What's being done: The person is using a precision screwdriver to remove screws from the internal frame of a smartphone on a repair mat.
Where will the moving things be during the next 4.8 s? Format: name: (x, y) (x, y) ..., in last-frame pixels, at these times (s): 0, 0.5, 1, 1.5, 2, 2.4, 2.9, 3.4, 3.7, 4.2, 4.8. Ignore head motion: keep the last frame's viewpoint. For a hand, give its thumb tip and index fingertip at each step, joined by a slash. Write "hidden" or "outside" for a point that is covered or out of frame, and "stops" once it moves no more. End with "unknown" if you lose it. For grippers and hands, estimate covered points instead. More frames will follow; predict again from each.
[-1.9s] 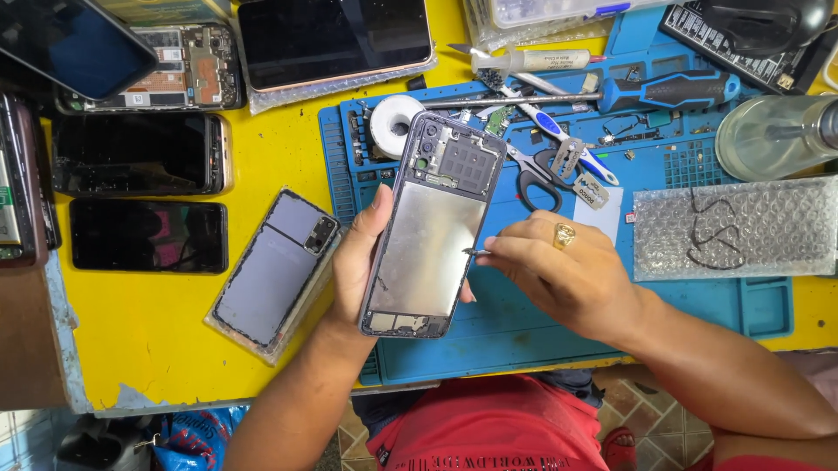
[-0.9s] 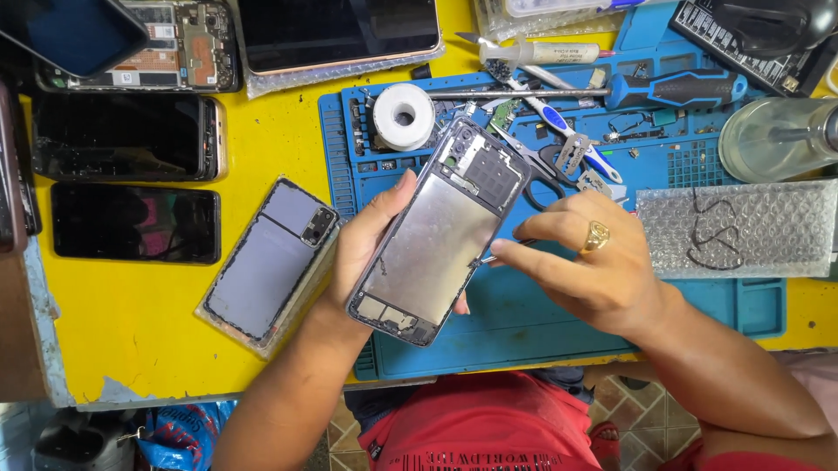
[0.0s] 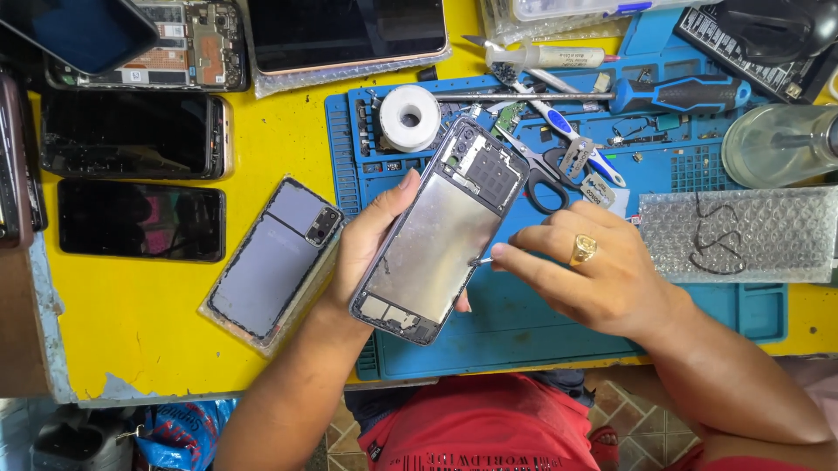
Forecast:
small precision screwdriver: (487, 260) (496, 271) (499, 249) (481, 242) (477, 264) (485, 241) (472, 265) (481, 249) (477, 252) (478, 262) (481, 250)
left hand: (414, 175)/(489, 196) (430, 183)/(498, 217) (387, 178)/(470, 191) (378, 188)/(468, 194) (381, 189)/(468, 193) (380, 189)/(471, 196) (385, 172)/(443, 165) (389, 175)/(449, 181) (392, 175)/(452, 184) (392, 171)/(453, 183) (393, 179)/(452, 189)
right hand: (523, 267)/(497, 249) (530, 266)/(502, 259) (506, 259)/(500, 232) (505, 254)/(487, 233) (496, 264)/(478, 260) (500, 254)/(494, 233) (498, 252)/(475, 259) (489, 251)/(478, 242) (497, 251)/(478, 251) (493, 260)/(471, 260) (494, 250)/(478, 247)

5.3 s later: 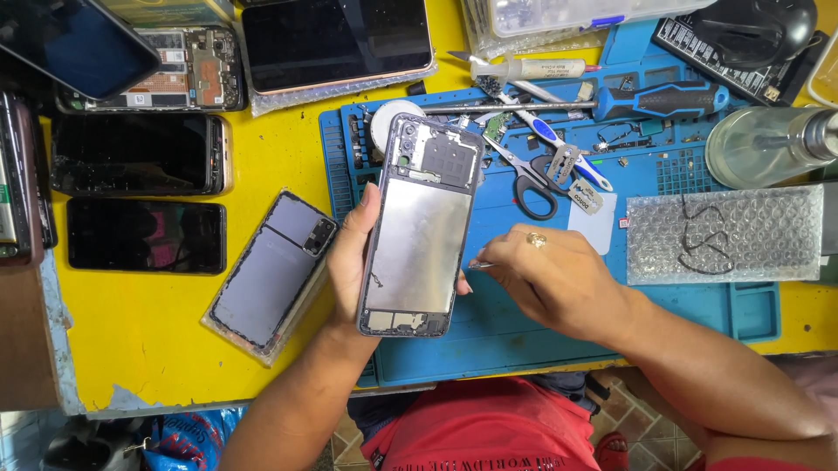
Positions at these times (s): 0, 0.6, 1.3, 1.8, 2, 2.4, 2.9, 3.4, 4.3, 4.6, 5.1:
opened smartphone with silver inner plate: (420, 226) (420, 228) (422, 228) (427, 232) (424, 230) (432, 238) (442, 244) (434, 233) (474, 177) (447, 166) (451, 176)
small precision screwdriver: (482, 267) (468, 254) (480, 250) (469, 267) (476, 263) (475, 268) (479, 278) (491, 262) (516, 211) (512, 208) (490, 218)
left hand: (380, 178)/(435, 180) (379, 182)/(440, 191) (385, 187)/(442, 196) (390, 188)/(449, 198) (389, 186)/(447, 196) (407, 184)/(467, 204) (418, 199)/(471, 218) (407, 197)/(455, 193) (453, 238)/(457, 175) (423, 227)/(419, 160) (442, 249)/(417, 166)
right hand: (483, 261)/(475, 262) (484, 252)/(467, 250) (491, 253)/(478, 246) (496, 248)/(474, 262) (491, 255)/(475, 257) (479, 268)/(484, 266) (486, 277)/(485, 273) (486, 280)/(486, 271) (507, 224)/(506, 219) (508, 211)/(501, 195) (507, 232)/(499, 207)

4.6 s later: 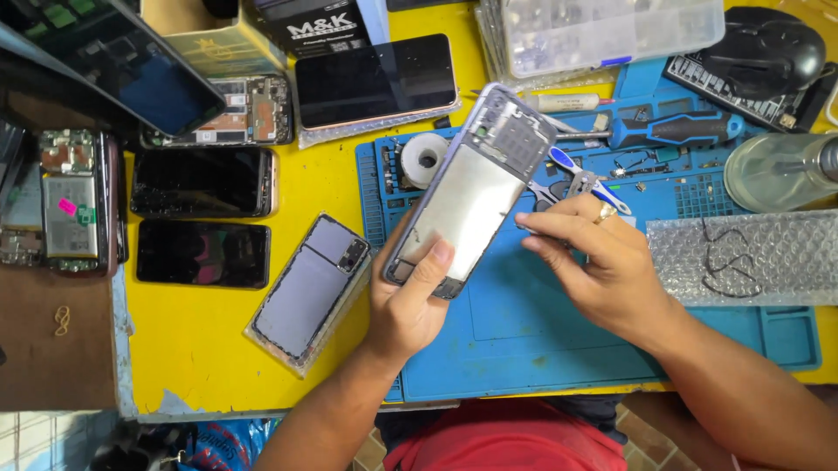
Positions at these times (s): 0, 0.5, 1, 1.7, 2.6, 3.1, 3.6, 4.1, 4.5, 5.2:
small precision screwdriver: (530, 230) (510, 240) (515, 244) (513, 246) (508, 244) (504, 245) (508, 254) stops
left hand: (448, 246)/(445, 187) (465, 266)/(443, 192) (469, 268)/(449, 196) (462, 257)/(458, 195) (460, 262)/(439, 193) (463, 261)/(443, 195) (463, 260)/(451, 192) (459, 255)/(454, 189) stops
right hand: (527, 233)/(520, 218) (527, 252)/(518, 229) (520, 259)/(515, 237) (528, 247)/(505, 255) (517, 256)/(514, 236) (522, 254)/(507, 236) (547, 262)/(512, 248) (524, 257)/(504, 248) (519, 253)/(498, 262) (514, 267)/(510, 241)

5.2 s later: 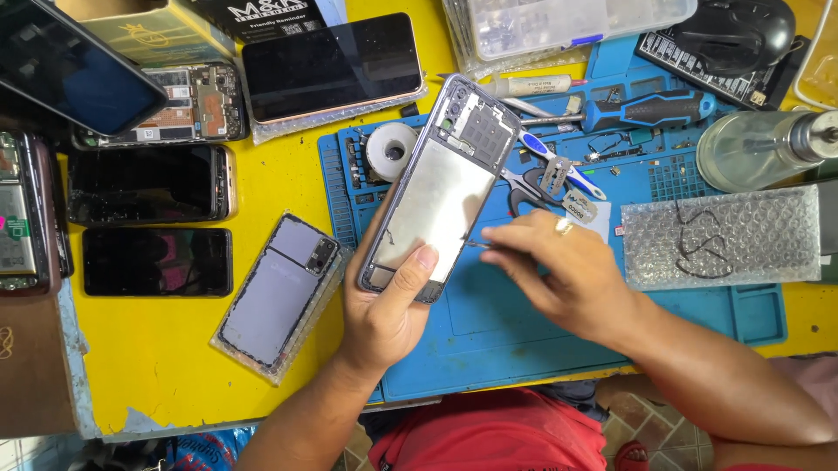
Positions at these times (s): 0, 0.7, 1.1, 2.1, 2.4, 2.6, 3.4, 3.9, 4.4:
small precision screwdriver: (482, 245) (477, 253) (501, 260) (494, 239) (476, 248) (472, 249) (475, 253) (488, 257) (475, 263)
right hand: (491, 260)/(486, 234) (482, 266)/(475, 250) (479, 276)/(485, 250) (499, 250)/(492, 229) (489, 261)/(482, 242) (499, 254)/(478, 242) (485, 266)/(484, 246) (488, 267)/(484, 249) (486, 268)/(473, 268)

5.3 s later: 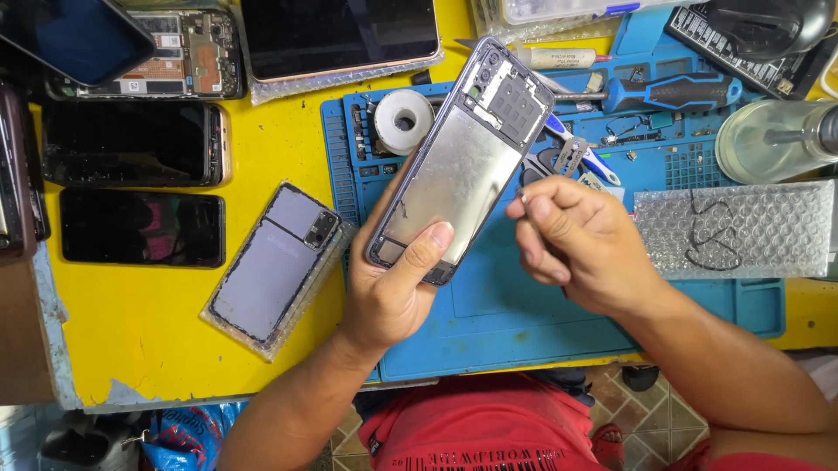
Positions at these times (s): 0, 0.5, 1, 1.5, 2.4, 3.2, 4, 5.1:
opened smartphone with silver inner plate: (460, 162) (451, 158) (450, 158) (452, 162) (474, 182) (477, 197) (452, 170) (444, 164)
small precision screwdriver: (522, 196) (479, 242) (479, 242) (468, 254) (480, 271) (483, 259) (474, 250) (465, 256)
left hand: (443, 233)/(429, 155) (439, 231)/(417, 154) (437, 227)/(413, 152) (443, 230)/(418, 157) (460, 226)/(452, 160) (465, 224)/(471, 166) (442, 219)/(428, 149) (432, 223)/(413, 153)
right hand: (535, 204)/(510, 211) (485, 255)/(482, 235) (490, 254)/(489, 237) (502, 256)/(472, 248) (506, 254)/(491, 266) (503, 259)/(486, 243) (489, 253)/(468, 256) (476, 264)/(472, 242)

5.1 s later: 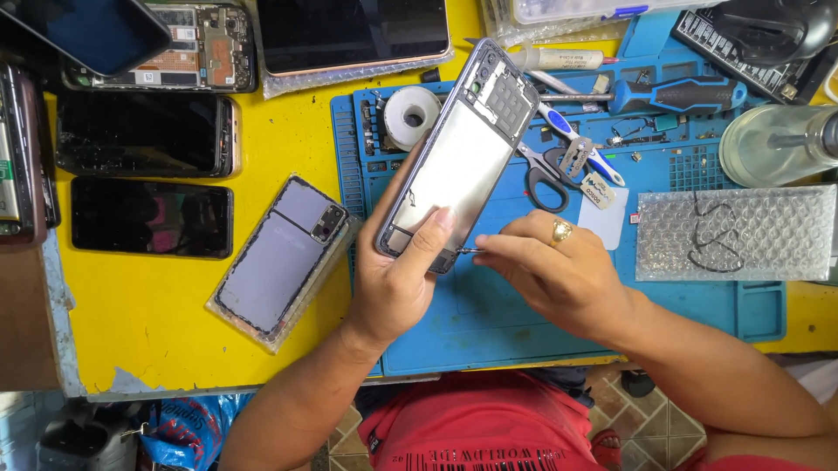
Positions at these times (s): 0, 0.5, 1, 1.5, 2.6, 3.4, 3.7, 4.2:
small precision screwdriver: (473, 251) (470, 254) (495, 263) (497, 238) (475, 261) (466, 262) (467, 266) (470, 259)
right hand: (484, 260)/(480, 237) (487, 262)/(472, 245) (477, 277)/(485, 262) (496, 255)/(492, 229) (480, 272)/(471, 252) (476, 270)/(469, 255) (502, 259)/(470, 262) (486, 263)/(471, 260)

